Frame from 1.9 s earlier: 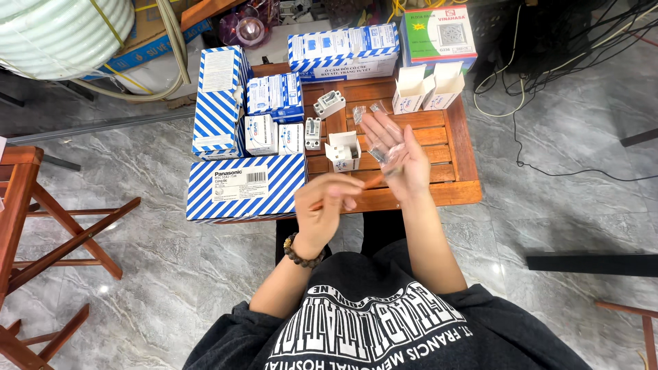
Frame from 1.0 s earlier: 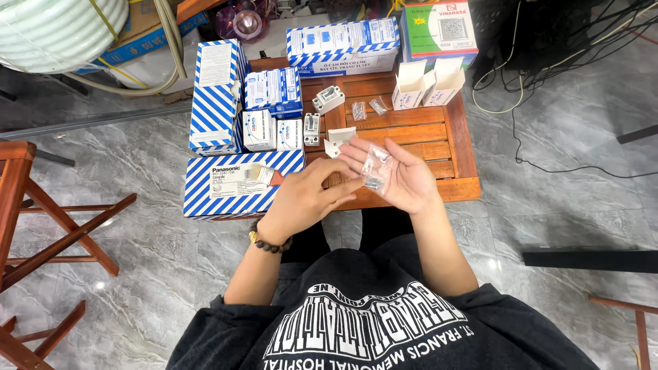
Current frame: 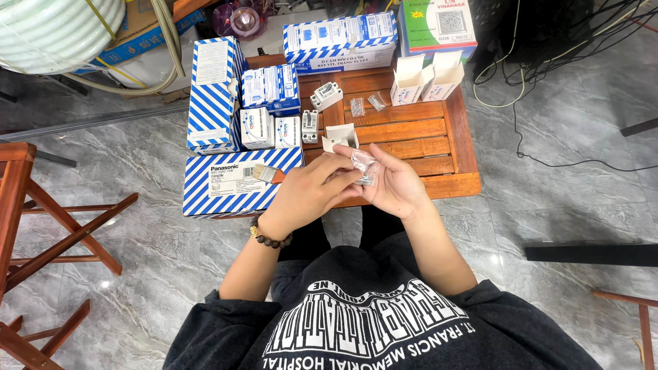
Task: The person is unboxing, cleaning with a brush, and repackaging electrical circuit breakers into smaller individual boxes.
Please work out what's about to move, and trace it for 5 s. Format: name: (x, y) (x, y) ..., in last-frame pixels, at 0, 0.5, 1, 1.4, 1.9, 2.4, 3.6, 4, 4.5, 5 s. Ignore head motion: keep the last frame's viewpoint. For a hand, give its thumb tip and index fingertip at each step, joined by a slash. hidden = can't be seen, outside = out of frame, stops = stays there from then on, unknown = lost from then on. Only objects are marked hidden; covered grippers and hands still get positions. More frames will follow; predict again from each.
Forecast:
orange-handled paintbrush: (281, 177) (281, 175) (280, 178) (279, 181) (287, 161) hidden (305, 192) (303, 151) (290, 163) (278, 175)
small clear bag of screws: (363, 170) (364, 169) (361, 172) (358, 175) (365, 157) (344, 142) (344, 149) hidden hidden hidden
left hand: (357, 187)/(359, 175) (346, 179)/(357, 172) (353, 180)/(354, 173) (348, 176)/(353, 171) (349, 157)/(358, 154) (341, 140)/(336, 141) (344, 164)/(347, 152) (307, 146)/(309, 138) (328, 147)/(325, 119) (328, 155)/(336, 147)
right hand: (372, 147)/(338, 148) (372, 149)/(338, 153) (366, 153)/(341, 159) (374, 154)/(331, 167) (384, 133)/(341, 155) (348, 142)/(354, 135) (355, 142)/(355, 146) (353, 140)/(354, 139) (346, 144)/(349, 128) (350, 152)/(347, 135)

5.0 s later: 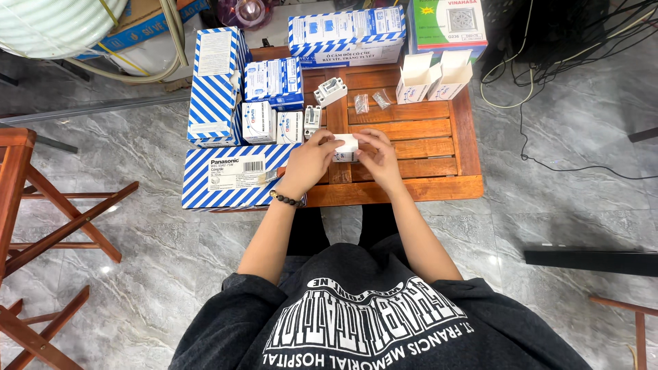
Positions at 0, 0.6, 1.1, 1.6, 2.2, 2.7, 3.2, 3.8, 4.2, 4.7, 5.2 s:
orange-handled paintbrush: (282, 172) (290, 181) (313, 183) (338, 184) (347, 199) (340, 180) (357, 203) (343, 205) (344, 188) (327, 203) (334, 204)
small white breaker box: (344, 148) (347, 148) (343, 148) (379, 142) (376, 147) (378, 149) (382, 136) (388, 137) (379, 148) (369, 151) (368, 153)
left hand: (333, 153)/(342, 145) (341, 160)/(344, 152) (337, 166)/(336, 150) (357, 175)/(352, 181) (371, 187)/(365, 198) (355, 171)/(355, 177) (374, 206)/(374, 201) (325, 197)/(351, 208) (365, 180)/(359, 167) (309, 170)/(333, 184) (338, 219)/(345, 216)
right hand: (356, 151)/(354, 133) (356, 156)/(354, 147) (338, 159)/(348, 138) (406, 125)/(372, 126) (400, 130)/(380, 130) (402, 131)/(381, 124) (401, 120)/(375, 122) (404, 123)/(379, 121) (393, 136)/(382, 136) (388, 133)/(371, 142) (385, 134)/(374, 145)

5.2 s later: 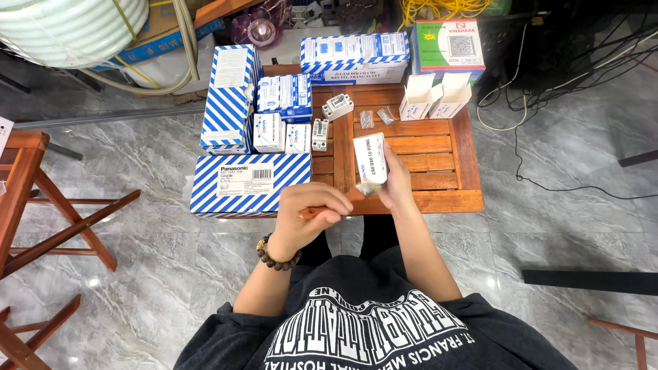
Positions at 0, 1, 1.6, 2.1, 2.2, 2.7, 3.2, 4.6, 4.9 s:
orange-handled paintbrush: (339, 201) (328, 189) (348, 175) (341, 197) (348, 177) (334, 190) (334, 170) (359, 203) (330, 204)
small white breaker box: (370, 159) (395, 145) (388, 157) (384, 158) (384, 157) (392, 150) (385, 160) (390, 154) (389, 156)
left hand: (343, 214)/(349, 213) (350, 176)/(334, 199) (355, 172)/(363, 180) (366, 184)/(363, 196) (366, 170)/(366, 183) (318, 165)/(336, 193) (347, 155)/(351, 172) (368, 210)/(365, 219) (349, 187)/(343, 215)
right hand: (387, 143)/(376, 154) (418, 141)/(379, 137) (413, 140)/(378, 139) (407, 140)/(372, 141) (406, 141)/(375, 143) (408, 141)/(388, 141) (398, 142)/(382, 146) (410, 141)/(371, 145) (408, 144)/(378, 145)

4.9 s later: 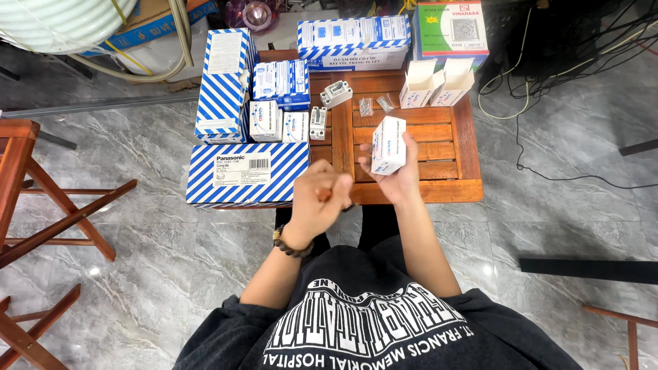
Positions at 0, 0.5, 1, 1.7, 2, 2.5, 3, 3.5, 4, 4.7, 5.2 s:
orange-handled paintbrush: (329, 195) (321, 179) (285, 182) (287, 185) (289, 184) (293, 183) (315, 164) (327, 165) (318, 172) (304, 183) (294, 175)
small white breaker box: (389, 146) (340, 155) (295, 118) (287, 123) stops
small white breaker box: (417, 85) (417, 85) (417, 85) (417, 85) (417, 85) (416, 85) (362, 133) (350, 142) (393, 111) stops
left hand: (349, 178)/(343, 207) (340, 176)/(327, 172) (296, 177)/(295, 175) (296, 183)/(295, 181) (298, 183)/(297, 182) (299, 184)/(298, 183) (332, 156)/(326, 158) (345, 161)/(334, 161) (332, 164)/(327, 165) (321, 178)/(318, 176) (311, 157)/(310, 159)
right hand: (408, 133)/(377, 134) (350, 148)/(347, 153) (296, 112)/(314, 113) (300, 118)/(308, 111) (405, 83)/(405, 74) (417, 98)/(421, 94) (363, 150)/(364, 143) (350, 160)/(352, 154) (390, 126)/(393, 122) (310, 149)/(320, 109) (321, 152)/(325, 111)

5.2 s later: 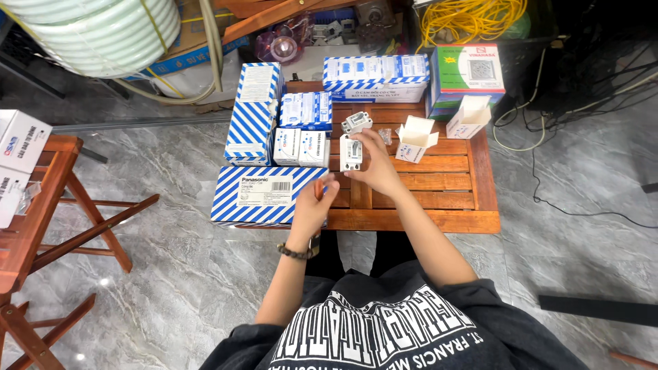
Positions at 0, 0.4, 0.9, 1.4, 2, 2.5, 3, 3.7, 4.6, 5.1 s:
orange-handled paintbrush: (318, 195) (350, 199) (354, 203) (344, 203) (347, 193) (366, 197) (347, 194) (362, 208) (339, 190) (349, 192)
white circuit breaker: (351, 153) (372, 173) (378, 179) (394, 168) (386, 171) stops
left hand: (335, 179)/(334, 181) (374, 181)/(369, 170) (375, 194)/(375, 189) (340, 174)/(354, 189) (356, 191)/(360, 187) (396, 191)/(383, 195) (360, 174)/(366, 194) (374, 212)/(378, 210) (328, 178)/(344, 188) (361, 174)/(361, 194)
right hand: (344, 175)/(350, 137) (364, 197)/(371, 154) (393, 160)/(360, 155) (406, 150)/(376, 148) (400, 153)/(370, 153) (400, 147)/(382, 152) (399, 152)/(371, 152) (405, 150)/(376, 151) (400, 150)/(380, 152) (402, 148)/(384, 153)

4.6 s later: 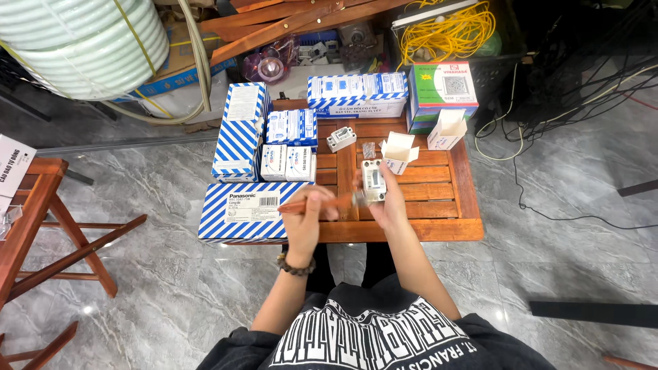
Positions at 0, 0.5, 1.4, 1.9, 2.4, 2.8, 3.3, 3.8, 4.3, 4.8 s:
orange-handled paintbrush: (324, 203) (332, 205) (326, 205) (330, 208) (332, 212) (326, 206) (333, 203) (327, 207) (312, 195) (318, 191)
white circuit breaker: (374, 181) (370, 182) (370, 180) (368, 185) (366, 187) (369, 183) (367, 182) (366, 185) (364, 193) (370, 191)
left hand: (313, 191)/(329, 201) (343, 187)/(344, 206) (312, 187)/(329, 203) (338, 194)/(347, 211) (325, 194)/(341, 210) (309, 189)/(326, 204) (333, 191)/(346, 200) (319, 193)/(337, 205) (302, 176)/(312, 190) (313, 178)/(320, 195)
right hand: (383, 163)/(364, 165) (384, 161)/(367, 166) (392, 163)/(361, 168) (376, 167)/(363, 173) (365, 174)/(365, 177) (373, 170)/(369, 178) (379, 167)/(361, 172) (380, 168)/(356, 165) (364, 190)/(355, 175) (377, 192)/(364, 179)

